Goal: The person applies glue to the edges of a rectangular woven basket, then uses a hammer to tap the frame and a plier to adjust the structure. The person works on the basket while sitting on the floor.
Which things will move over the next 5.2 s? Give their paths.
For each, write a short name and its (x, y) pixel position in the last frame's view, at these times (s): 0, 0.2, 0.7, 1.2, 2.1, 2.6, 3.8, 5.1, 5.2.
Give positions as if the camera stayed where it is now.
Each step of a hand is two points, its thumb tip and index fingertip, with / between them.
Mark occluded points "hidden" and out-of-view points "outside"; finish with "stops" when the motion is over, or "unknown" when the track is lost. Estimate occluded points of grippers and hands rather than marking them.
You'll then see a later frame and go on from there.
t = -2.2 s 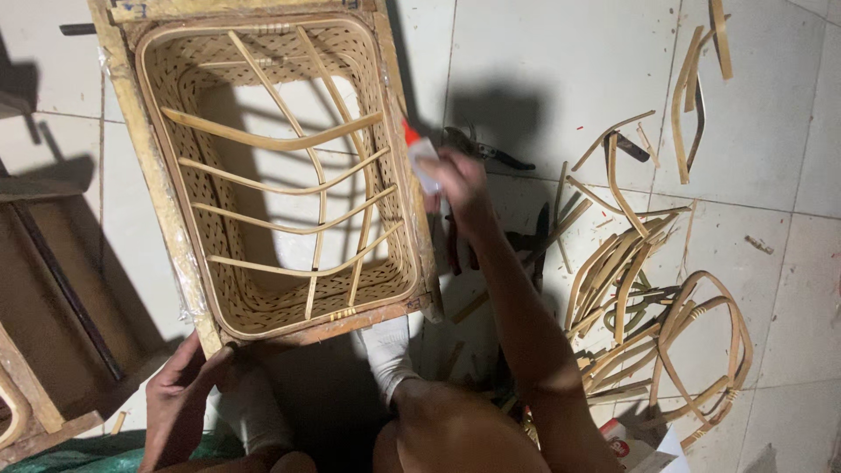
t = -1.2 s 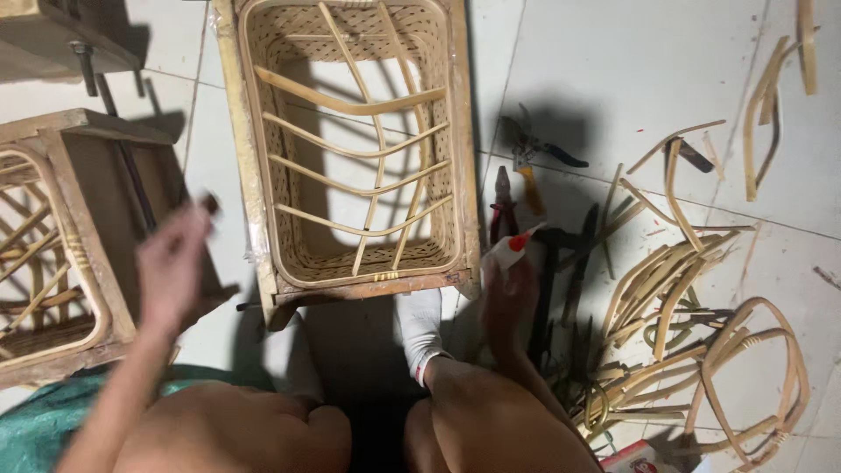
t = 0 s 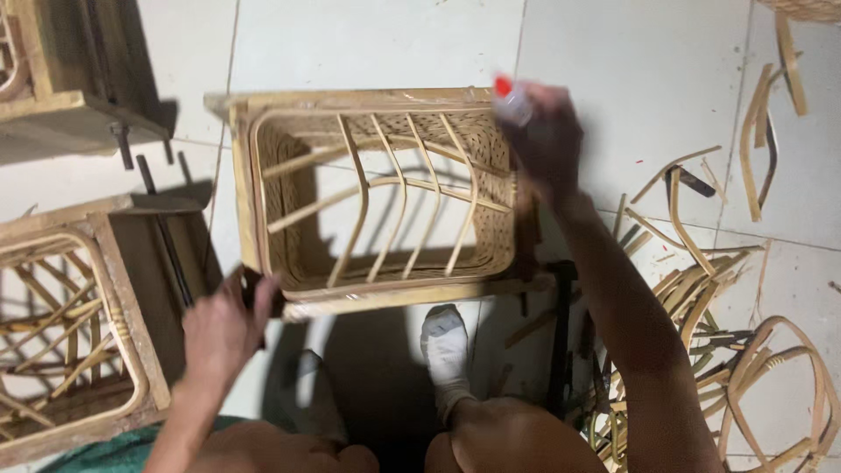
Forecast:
rectangular woven basket in wooden frame: (381, 200) (360, 227) (364, 233) (363, 235) (357, 240) (358, 238) (348, 239) (363, 229) (362, 230)
small glue bottle with red nozzle: (513, 102) (415, 166) (318, 165) (307, 158) (343, 144) (379, 131) (439, 113) (245, 180) (241, 180)
left hand: (271, 277)/(245, 275) (270, 332)/(254, 338) (267, 334)/(269, 346) (270, 333)/(271, 348) (261, 338)/(266, 346) (260, 341)/(264, 348) (258, 342)/(259, 351) stops
right hand: (494, 114)/(522, 90) (429, 178)/(435, 149) (366, 166)/(354, 142) (359, 156)/(346, 136) (390, 151)/(375, 128) (416, 136)/(406, 115) (468, 114)/(454, 98) (304, 172)/(292, 150) (303, 171)/(290, 152)

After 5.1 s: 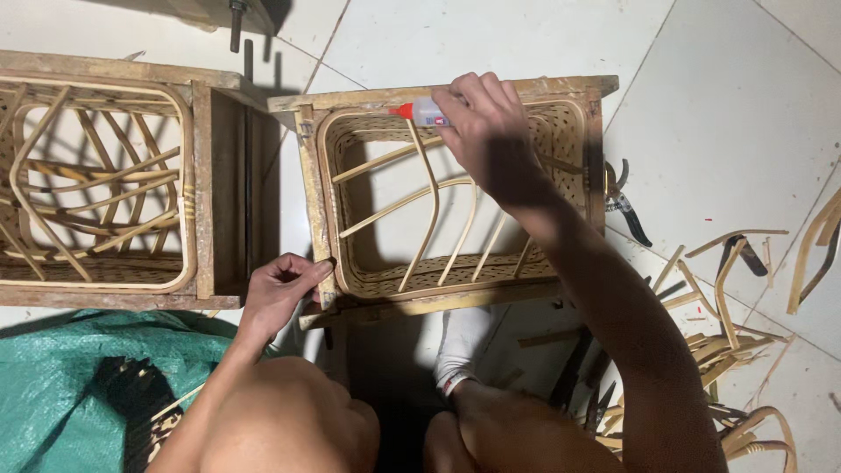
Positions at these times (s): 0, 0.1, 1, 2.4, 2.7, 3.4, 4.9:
rectangular woven basket in wooden frame: (453, 197) (452, 198) (453, 181) hidden (456, 209) (508, 209) (492, 147)
small glue bottle with red nozzle: (424, 113) (419, 112) (336, 184) (744, 255) (725, 260) (732, 253) (732, 253)
left hand: (322, 269)/(319, 277) (323, 269)/(320, 278) (325, 276)/(322, 251) unknown
right hand: (438, 122)/(440, 95) (436, 120)/(436, 96) (366, 169)/(339, 155) (709, 254)/(726, 247) (686, 242)/(706, 247) (717, 135)/(625, 146) (442, 322)/(439, 324)

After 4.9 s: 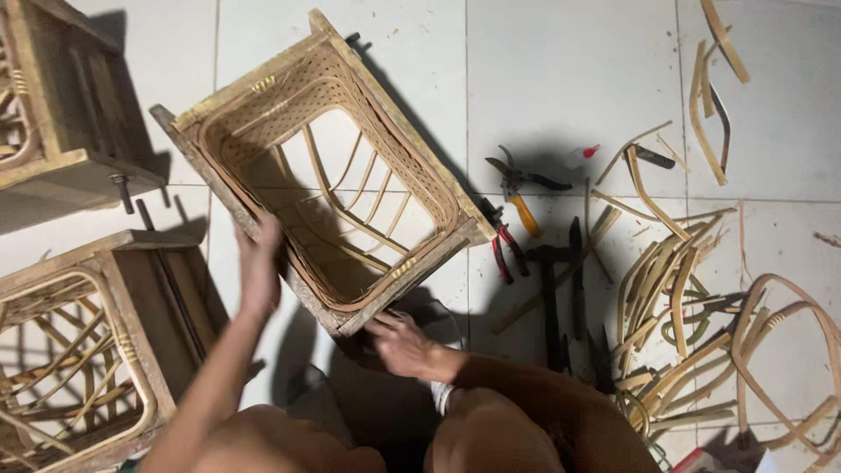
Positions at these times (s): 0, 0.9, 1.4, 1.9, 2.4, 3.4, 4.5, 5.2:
rectangular woven basket in wooden frame: (328, 184) (322, 180) (329, 208) (340, 212) (320, 219) (329, 229) (326, 231) (300, 232)
scissors with teal handles: hidden hidden hidden hidden (571, 387) (571, 387) (593, 386) (435, 310)
dark-bladed knife: (577, 273) (577, 273) (577, 273) (577, 273) (577, 327) (621, 306) (600, 302) (600, 302)
left hand: (263, 223)/(234, 214) (300, 301)/(242, 279) (355, 334)/(331, 290) (374, 333)/(354, 305) (404, 330)/(395, 284) (389, 338)/(378, 304) (234, 283)/(250, 275) (324, 348)/(305, 304)
right hand: (388, 344)/(387, 348) (436, 282)/(445, 261) (489, 373)/(484, 351) (566, 295)/(581, 277) (566, 349)/(569, 355) (610, 317)/(630, 299) (579, 405)/(586, 392) (439, 324)/(455, 299)

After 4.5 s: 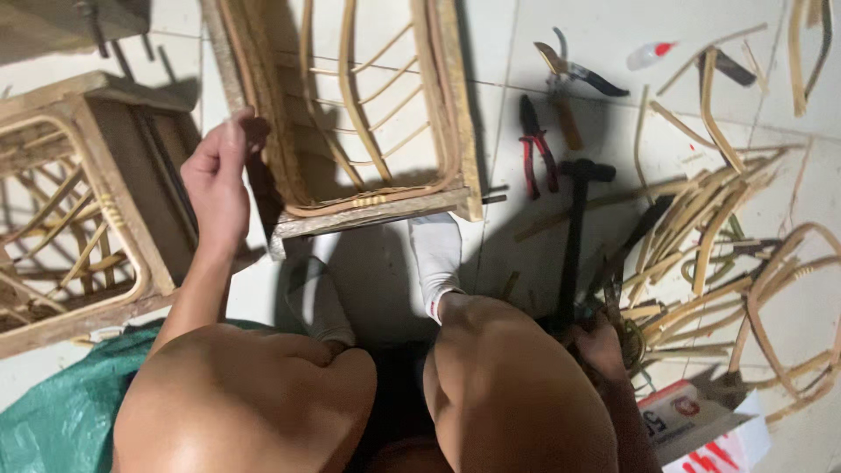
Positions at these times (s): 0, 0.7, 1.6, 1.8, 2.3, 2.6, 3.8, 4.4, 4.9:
rectangular woven basket in wooden frame: (352, 92) (320, 91) (323, 83) (317, 82) (314, 80) (320, 83) (325, 100) stops
scissors with teal handles: (591, 309) (462, 205) (441, 189) (427, 189) (424, 190) (419, 193) (407, 189) (392, 191) (378, 192)
left hand: (243, 135)/(261, 130) (336, 227)/(320, 177) (338, 224)/(326, 175) (339, 226)/(329, 177) (336, 227)/(328, 181) (342, 226)/(335, 179) (298, 231)/(281, 201) stops
right hand: (574, 324)/(582, 313) (463, 220)/(486, 196) (438, 210)/(466, 182) (422, 211)/(449, 183) (423, 213)/(459, 191) (412, 218)/(442, 186) (391, 208)/(414, 163) (388, 220)/(415, 182) (374, 223)/(396, 179)

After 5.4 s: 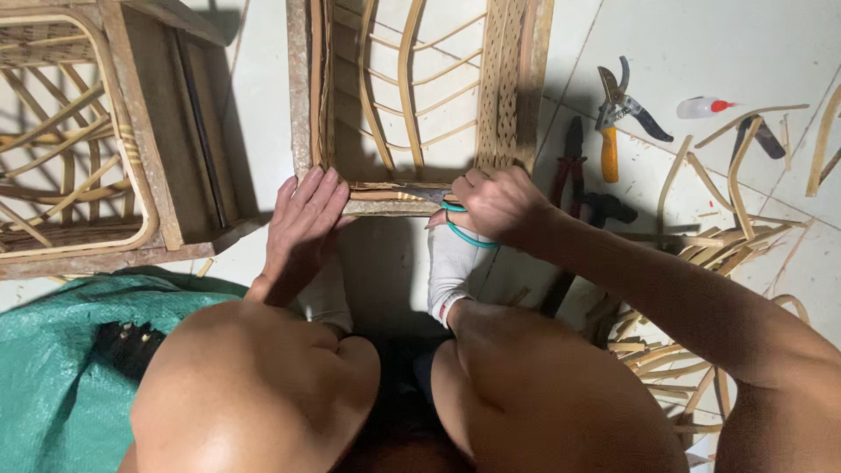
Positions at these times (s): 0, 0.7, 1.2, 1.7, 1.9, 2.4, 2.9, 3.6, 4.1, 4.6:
rectangular woven basket in wooden frame: (414, 81) (417, 82) (423, 78) (421, 78) (422, 78) (425, 80) (426, 82) (426, 78) (421, 76) (427, 65)
scissors with teal handles: (445, 201) (441, 197) (440, 199) (434, 198) (433, 197) (427, 196) (430, 197) (429, 201) (418, 205) (418, 194)
left hand: (349, 219)/(346, 185) (351, 219)/(347, 186) (351, 220)/(348, 185) (351, 219)/(349, 186) (349, 219)/(350, 187) (342, 216)/(352, 187) (353, 218)/(339, 182) (352, 218)/(299, 154) stops
right hand: (437, 230)/(476, 196) (428, 232)/(463, 188) (431, 233)/(469, 190) (428, 229)/(460, 184) (429, 228)/(458, 181) (422, 228)/(453, 177) (426, 228)/(456, 183) (417, 233)/(454, 191) (400, 241)/(442, 196) (404, 228)/(434, 185)

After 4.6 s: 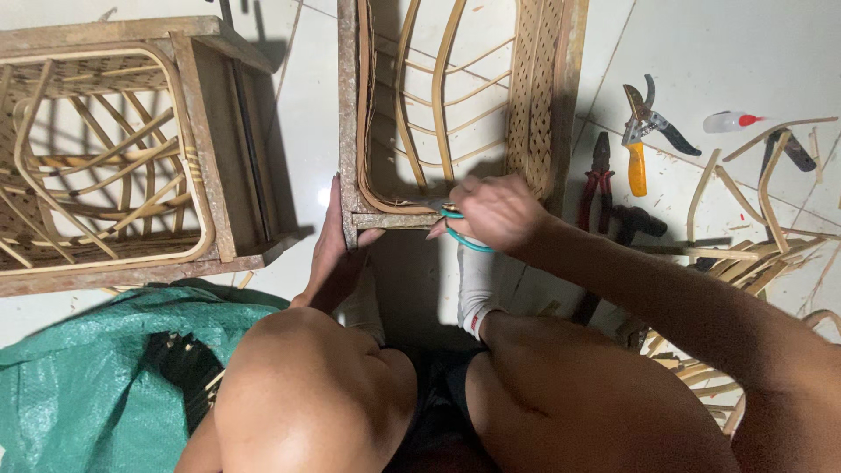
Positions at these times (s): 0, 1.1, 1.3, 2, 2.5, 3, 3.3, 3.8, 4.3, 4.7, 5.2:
rectangular woven basket in wooden frame: (457, 92) (508, 117) (501, 109) (467, 107) (452, 110) (449, 95) (443, 100) (472, 106) (456, 106) (452, 86) (446, 79)
scissors with teal handles: (445, 210) (566, 316) (566, 316) (566, 316) (566, 316) (566, 316) (566, 316) (566, 316) (566, 316) hidden hidden
dark-bladed knife: hidden (706, 295) (689, 277) (696, 294) (578, 243) (566, 225) (568, 231) (691, 185) (689, 218) (676, 229) (676, 229)
left hand: (387, 233)/(343, 176) (438, 245)/(445, 181) (473, 243)/(469, 181) (485, 246)/(495, 193) (487, 239)/(511, 191) (483, 234)/(508, 190) (484, 236)/(502, 191) (492, 238)/(502, 191) (497, 246)/(511, 200) (494, 241)/(508, 201) (498, 237)/(514, 193)
right hand: (435, 241)/(463, 201) (653, 302)/(659, 295) (672, 288)/(680, 287) (665, 309)/(678, 302) (582, 277)/(556, 232) (557, 247)/(544, 228) (562, 258)/(546, 226) (657, 222)/(674, 189) (624, 211)/(627, 201) (564, 99)/(568, 81) (562, 107)/(545, 110)

